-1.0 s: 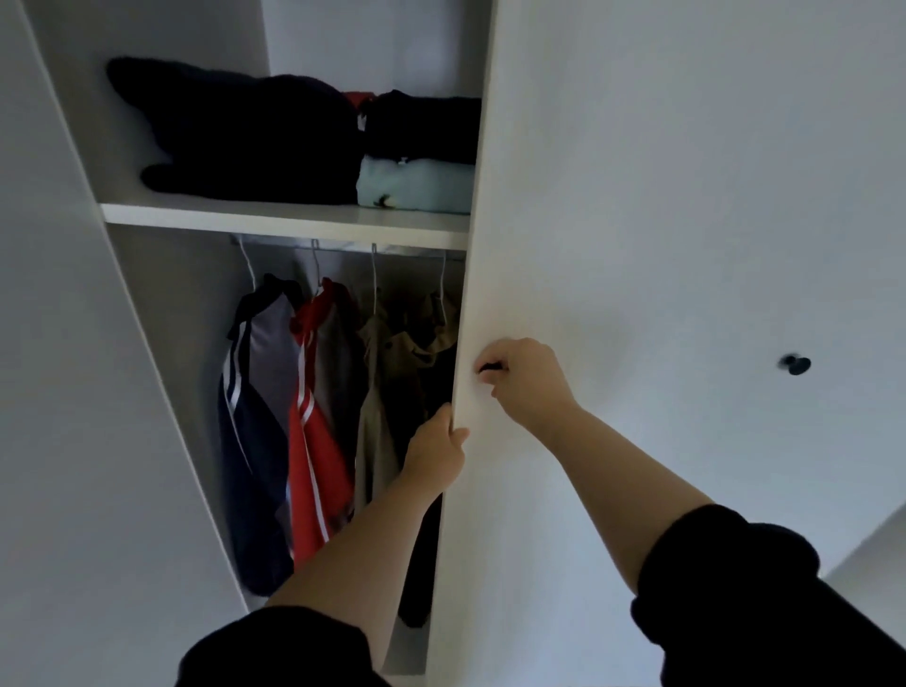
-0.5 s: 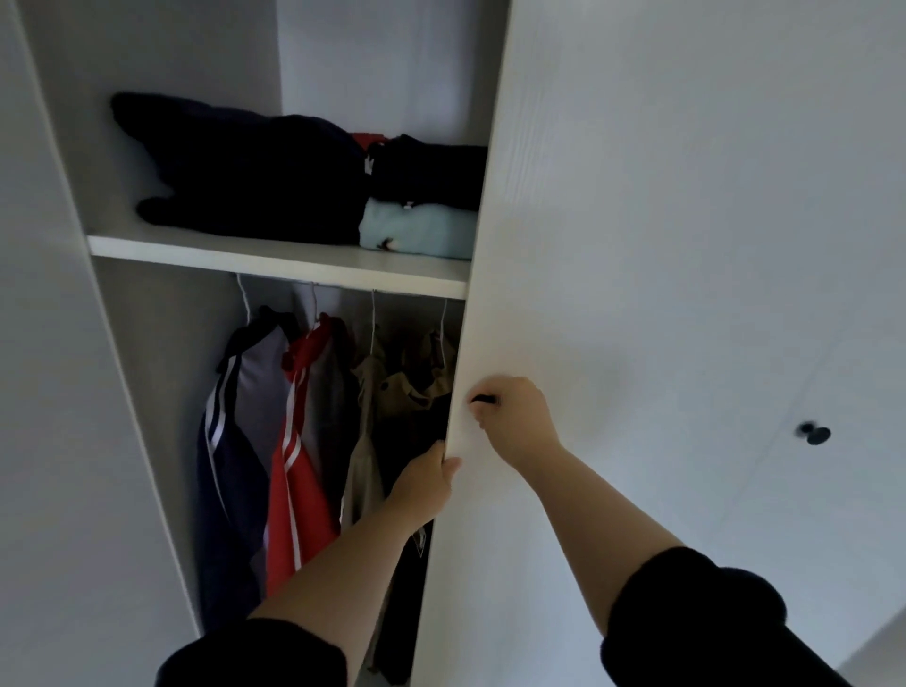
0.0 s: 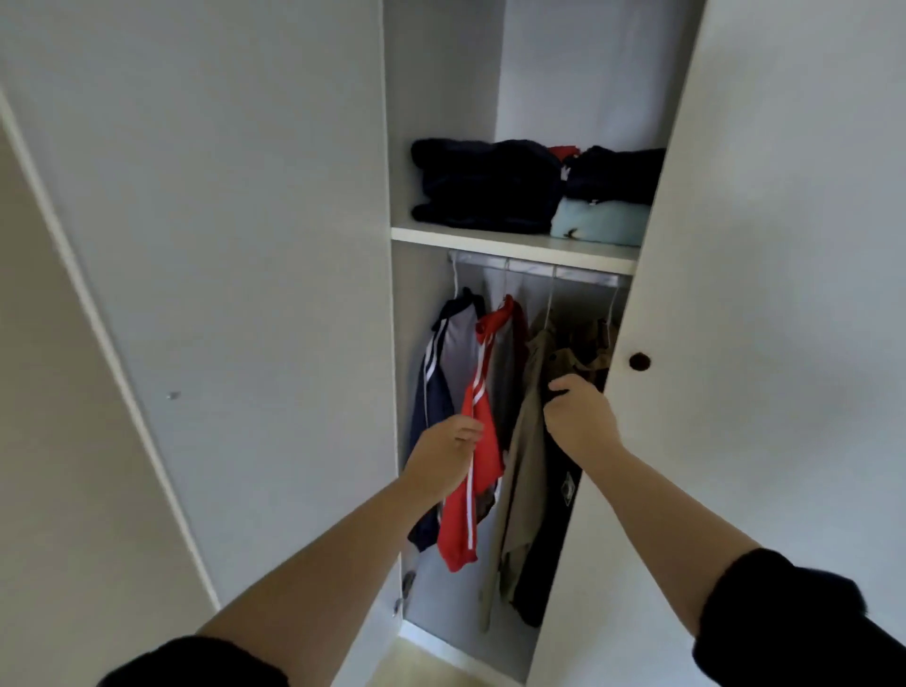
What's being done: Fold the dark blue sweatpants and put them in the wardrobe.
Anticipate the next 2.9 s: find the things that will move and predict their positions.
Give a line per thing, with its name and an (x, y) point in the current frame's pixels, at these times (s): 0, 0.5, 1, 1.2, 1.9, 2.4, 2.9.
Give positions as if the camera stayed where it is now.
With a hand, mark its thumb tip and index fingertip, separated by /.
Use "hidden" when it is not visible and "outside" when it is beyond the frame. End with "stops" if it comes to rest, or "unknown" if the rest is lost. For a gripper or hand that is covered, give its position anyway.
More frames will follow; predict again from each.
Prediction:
white wardrobe door with black knob: (750, 368) (750, 368) (750, 368) (750, 368) (750, 368) (816, 338) (798, 343)
white wardrobe door with black knob: (255, 312) (255, 312) (259, 293) (273, 323) (471, 295) (482, 294) (481, 289)
left hand: (460, 438)/(478, 430) (55, 481)/(86, 451) (149, 484)/(180, 464) (200, 468)/(214, 469) (544, 402)/(527, 418) (589, 350)/(581, 353) (597, 351)/(586, 357)
right hand: (552, 402)/(551, 379) (197, 364)/(220, 336) (113, 318)/(188, 284) (167, 342)/(188, 329) (576, 327)/(585, 338) (643, 359)/(641, 356) (649, 358)/(636, 357)

